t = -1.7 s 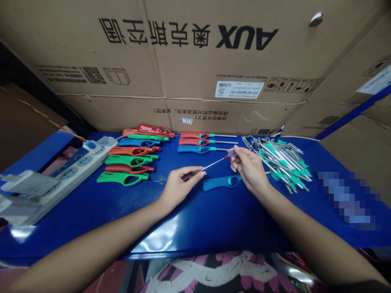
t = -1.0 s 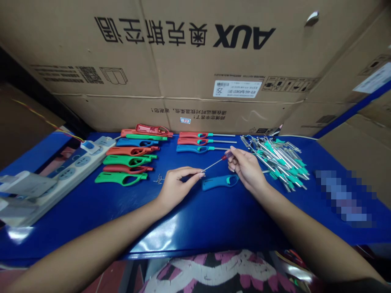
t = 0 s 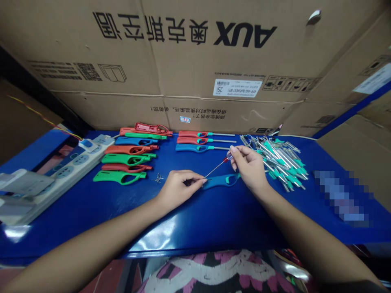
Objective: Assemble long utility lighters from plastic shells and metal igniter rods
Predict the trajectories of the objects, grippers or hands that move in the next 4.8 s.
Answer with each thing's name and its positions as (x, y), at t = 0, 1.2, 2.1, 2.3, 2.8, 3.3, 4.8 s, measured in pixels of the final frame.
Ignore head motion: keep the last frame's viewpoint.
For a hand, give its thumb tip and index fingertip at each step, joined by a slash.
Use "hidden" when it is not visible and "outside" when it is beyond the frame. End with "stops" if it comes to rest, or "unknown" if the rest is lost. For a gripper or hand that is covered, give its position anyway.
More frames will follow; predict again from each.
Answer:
red-handled screwdriver: (222, 163) (215, 173) (213, 171) (212, 171) (214, 173) (213, 175) hidden
blue utility lighter: (224, 180) (224, 179) (222, 180) (222, 180) (221, 181) (217, 185) (209, 189)
left hand: (205, 180)/(206, 183) (209, 191)/(209, 193) (208, 190)/(211, 180) (208, 190)/(209, 183) (211, 193)/(211, 186) (211, 195)/(213, 186) (211, 194)/(216, 187)
right hand: (230, 147)/(228, 155) (214, 180)/(208, 159) (212, 175)/(210, 155) (210, 177)/(206, 156) (211, 175)/(203, 161) (219, 171)/(203, 159) (210, 180)/(206, 172)

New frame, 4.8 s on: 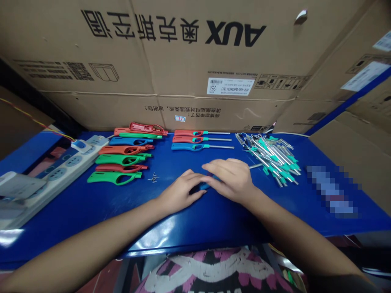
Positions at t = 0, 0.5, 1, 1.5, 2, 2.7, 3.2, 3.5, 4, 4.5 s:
right hand: (205, 177)/(201, 169) (208, 175)/(193, 165) (207, 177)/(192, 168) (207, 175)/(196, 172) (203, 180)/(195, 175) (209, 176)/(192, 167) (209, 176)/(190, 167) (205, 180)/(193, 174) (205, 177)/(195, 171) (205, 183)/(195, 186)

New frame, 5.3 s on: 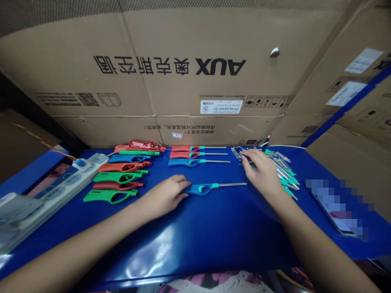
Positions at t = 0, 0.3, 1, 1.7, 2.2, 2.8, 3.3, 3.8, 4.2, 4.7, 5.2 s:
blue utility lighter: (205, 188) (192, 148) stops
orange-red lighter shell cover half: (145, 147) (145, 147) (145, 147) (145, 147) (145, 147) (145, 147) (148, 147) (150, 147) (150, 147) (141, 135) (179, 182)
red lighter shell body half: (144, 144) (144, 144) (144, 144) (144, 144) (144, 144) (144, 144) (148, 144) (151, 145) (151, 144) (140, 129) (181, 186)
left hand: (186, 193)/(192, 187) (177, 152)/(182, 148) (182, 149)/(186, 145) (181, 148)/(184, 146) (182, 149)/(182, 147) (181, 147)/(178, 145) (176, 145)/(172, 145) (157, 149)/(153, 146) (152, 150)/(155, 144) (145, 131)/(140, 131) (193, 176)/(196, 181)
right hand: (244, 157)/(239, 155) (250, 156)/(244, 154) (243, 160)/(238, 159) (242, 161)/(236, 160) (238, 166)/(232, 165) (237, 170)/(230, 166) (236, 172)/(232, 167) (233, 169)/(230, 167) (232, 169)/(229, 167) (231, 170)/(228, 168) (219, 185)/(211, 170)

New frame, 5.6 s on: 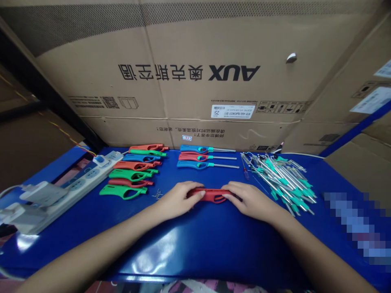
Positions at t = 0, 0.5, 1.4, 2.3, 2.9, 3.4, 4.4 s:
orange-red lighter shell cover half: (209, 192) (209, 191) (201, 178) stops
red lighter shell body half: (210, 197) (210, 197) (216, 205) (208, 195) (206, 192) (202, 190) (202, 190)
left hand: (206, 192)/(208, 188) (203, 205)/(208, 187) (207, 214)/(216, 204) (199, 199)/(201, 195) (198, 198)/(200, 193) (193, 194)/(194, 191) (193, 194)/(195, 191)
right hand: (226, 195)/(219, 193) (227, 192)/(222, 188) (249, 169)/(248, 170) (264, 171)/(267, 170) (278, 184)/(275, 183) (278, 168)/(279, 169) (266, 170)/(269, 172)

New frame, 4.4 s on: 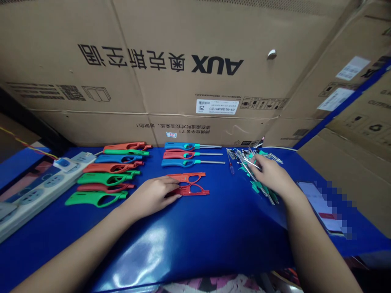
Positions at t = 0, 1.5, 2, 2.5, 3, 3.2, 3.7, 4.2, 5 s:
red lighter shell body half: (188, 190) (182, 190) (183, 190) (185, 190) (192, 197) stops
metal igniter rod with green collar: (252, 165) (203, 190) (204, 190) (205, 192) (213, 195) (213, 196) (213, 195) (213, 196) (218, 195)
left hand: (180, 194)/(182, 191) (181, 185)/(185, 184) (177, 190)/(182, 190) (179, 191)/(183, 191) (186, 197)/(188, 195) (186, 196)/(190, 194) (182, 199)/(186, 192) (186, 196)/(187, 198) (187, 206)/(199, 196)
right hand: (250, 165)/(252, 167) (210, 192)/(201, 191) (207, 192)/(206, 192) (208, 191)/(209, 194) (217, 194)/(217, 198) (219, 195)/(218, 199) (219, 195)/(218, 199) (218, 195)/(218, 199) (205, 203)/(204, 202)

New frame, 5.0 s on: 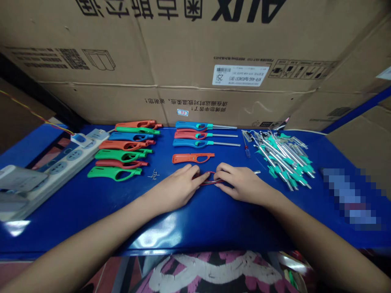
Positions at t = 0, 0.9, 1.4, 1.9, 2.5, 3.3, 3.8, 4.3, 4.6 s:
small green plastic trigger: hidden hidden hidden hidden hidden (247, 157) (232, 169) (213, 175) (210, 176)
left hand: (200, 185)/(212, 176) (200, 184)/(203, 178) (197, 184)/(201, 175) (199, 184)/(209, 180) (198, 184)/(208, 181) (199, 184)/(207, 181) (197, 182)/(205, 182) stops
right hand: (218, 184)/(216, 182) (218, 182)/(217, 180) (219, 182)/(216, 180) (220, 185)/(216, 181) (270, 147)/(268, 148) (248, 149)/(248, 147) (240, 168)/(234, 166) (222, 177)/(220, 179) (220, 178)/(218, 180)

